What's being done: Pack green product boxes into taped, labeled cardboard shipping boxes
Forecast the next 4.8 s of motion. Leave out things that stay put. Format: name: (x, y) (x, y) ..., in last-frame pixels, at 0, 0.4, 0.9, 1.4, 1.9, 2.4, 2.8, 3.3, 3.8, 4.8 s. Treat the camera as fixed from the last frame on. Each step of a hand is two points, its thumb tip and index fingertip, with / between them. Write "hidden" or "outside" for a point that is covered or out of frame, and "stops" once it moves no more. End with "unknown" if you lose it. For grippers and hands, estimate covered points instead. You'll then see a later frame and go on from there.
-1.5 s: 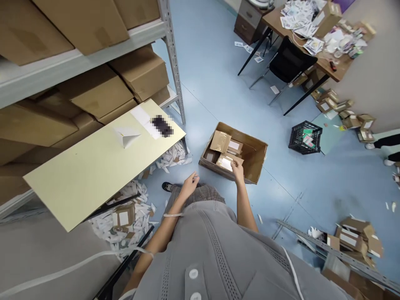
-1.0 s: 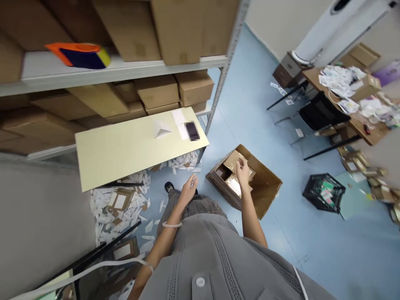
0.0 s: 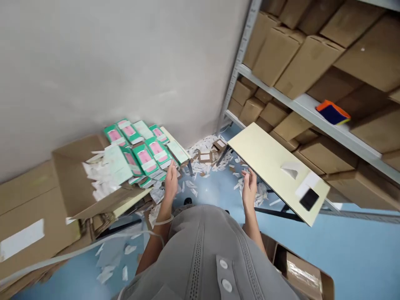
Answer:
green and white product box: (117, 164) (117, 164) (116, 160) (144, 147) (238, 139) (259, 150) (262, 150) (265, 147) (264, 149) (269, 149)
left hand: (175, 167)/(175, 159) (125, 179)/(125, 169) (122, 173)/(117, 167) (142, 161)/(139, 151) (234, 149)/(231, 140) (257, 154)/(255, 149) (264, 145)/(261, 149) (266, 140)/(263, 148) (265, 143)/(260, 151) (268, 151)/(275, 144)
right hand: (248, 176)/(249, 169) (170, 166)/(172, 157) (120, 172)/(126, 162) (146, 163)/(153, 148) (236, 152)/(240, 143) (258, 155)/(257, 154) (266, 149)/(262, 152) (268, 143)/(266, 147) (266, 146)/(265, 148) (263, 153)/(269, 150)

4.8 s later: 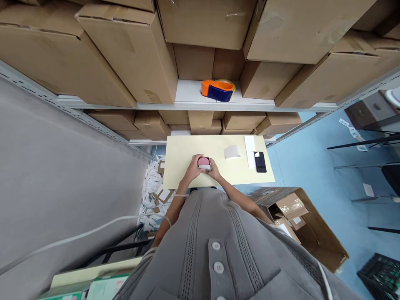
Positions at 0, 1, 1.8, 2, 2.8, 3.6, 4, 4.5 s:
green and white product box: (204, 165) (208, 165) (200, 158) (190, 153) (187, 152) (184, 152) stops
pink bottle: (204, 162) (209, 164) (209, 154) (212, 147) (217, 140) (204, 143) (211, 143) (211, 150)
left hand: (205, 169)/(204, 157) (213, 172)/(209, 161) (203, 164)/(199, 153) (196, 158)/(190, 149) (194, 151)/(173, 135) (201, 146)/(204, 140) (212, 158)/(203, 140) (209, 160)/(209, 146)
right hand: (203, 171)/(205, 159) (210, 169)/(208, 160) (209, 160)/(213, 148) (226, 144)/(228, 140) (227, 149)/(216, 149) (209, 155)/(205, 164) (230, 137)/(225, 137) (225, 143)/(222, 150)

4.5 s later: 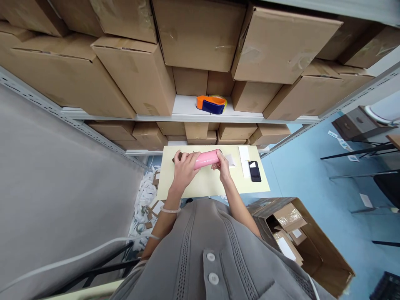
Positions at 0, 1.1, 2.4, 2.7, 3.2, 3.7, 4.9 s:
pink bottle: (205, 158) (204, 161) (176, 155) (174, 155) (179, 160) hidden hidden
left hand: (203, 168)/(203, 154) (196, 163)/(189, 151) (187, 165)/(177, 157) (186, 163)/(177, 157) (185, 166)/(179, 158) (185, 168)/(177, 158) (175, 157)/(170, 154)
right hand: (218, 152)/(215, 158) (220, 166)/(220, 152) (177, 152)/(176, 142) (172, 154)/(172, 145) (177, 162)/(175, 152) (176, 161)/(177, 153) (177, 153)/(177, 154)

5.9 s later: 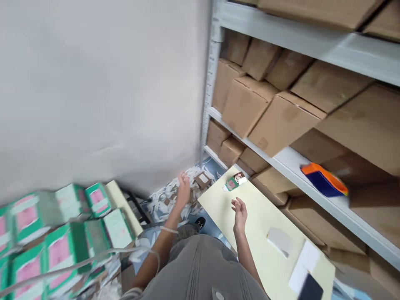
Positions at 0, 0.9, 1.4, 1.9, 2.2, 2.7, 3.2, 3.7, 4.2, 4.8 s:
cardboard shipping box with white labels: hidden outside outside outside outside hidden hidden outside (251, 297) (273, 244)
right hand: (238, 202)/(237, 199) (138, 274)/(140, 258) outside outside outside unknown

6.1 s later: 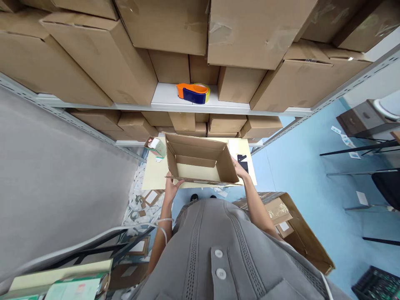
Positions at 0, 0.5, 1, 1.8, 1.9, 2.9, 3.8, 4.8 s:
cardboard shipping box with white labels: (200, 160) (202, 161) (200, 161) (199, 163) (199, 163) (197, 164) (198, 164) (198, 169)
left hand: (184, 180)/(177, 170) (182, 180)/(171, 168) (179, 180)/(172, 165) (170, 174)/(176, 171) (171, 173)/(176, 171) (176, 169)/(166, 162) (176, 164)/(172, 154) (196, 174)/(194, 160)
right hand: (225, 168)/(223, 153) (233, 162)/(233, 154) (239, 188)/(228, 174) (228, 178)/(220, 175) (228, 177)/(221, 174) (219, 155)/(221, 142) (216, 169)/(221, 156) (237, 161)/(235, 156)

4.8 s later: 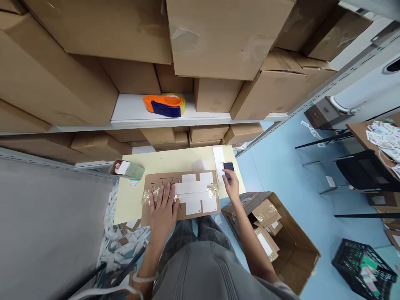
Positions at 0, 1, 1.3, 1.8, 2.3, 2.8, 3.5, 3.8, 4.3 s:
cardboard shipping box with white labels: (181, 196) (179, 189) (181, 186) (180, 187) (180, 189) stops
orange and blue tape dispenser: (164, 105) (164, 105) (166, 106) (166, 114) (214, 162) (209, 165) (198, 165) (195, 168) (196, 170)
left hand: (179, 201)/(175, 185) (176, 195)/(172, 179) (176, 190)/(170, 176) (179, 188)/(171, 174) (177, 189)/(171, 175) (187, 172)/(194, 170) (131, 182)/(130, 185) (137, 189)/(134, 196) (153, 187)/(155, 193)
right hand: (224, 176)/(221, 170) (203, 147)/(202, 140) (172, 112)/(172, 106) (162, 116)/(172, 116) (213, 149)/(224, 160) (207, 154)/(222, 160) (194, 156)/(204, 166) (190, 159)/(203, 169) (193, 158)/(206, 170)

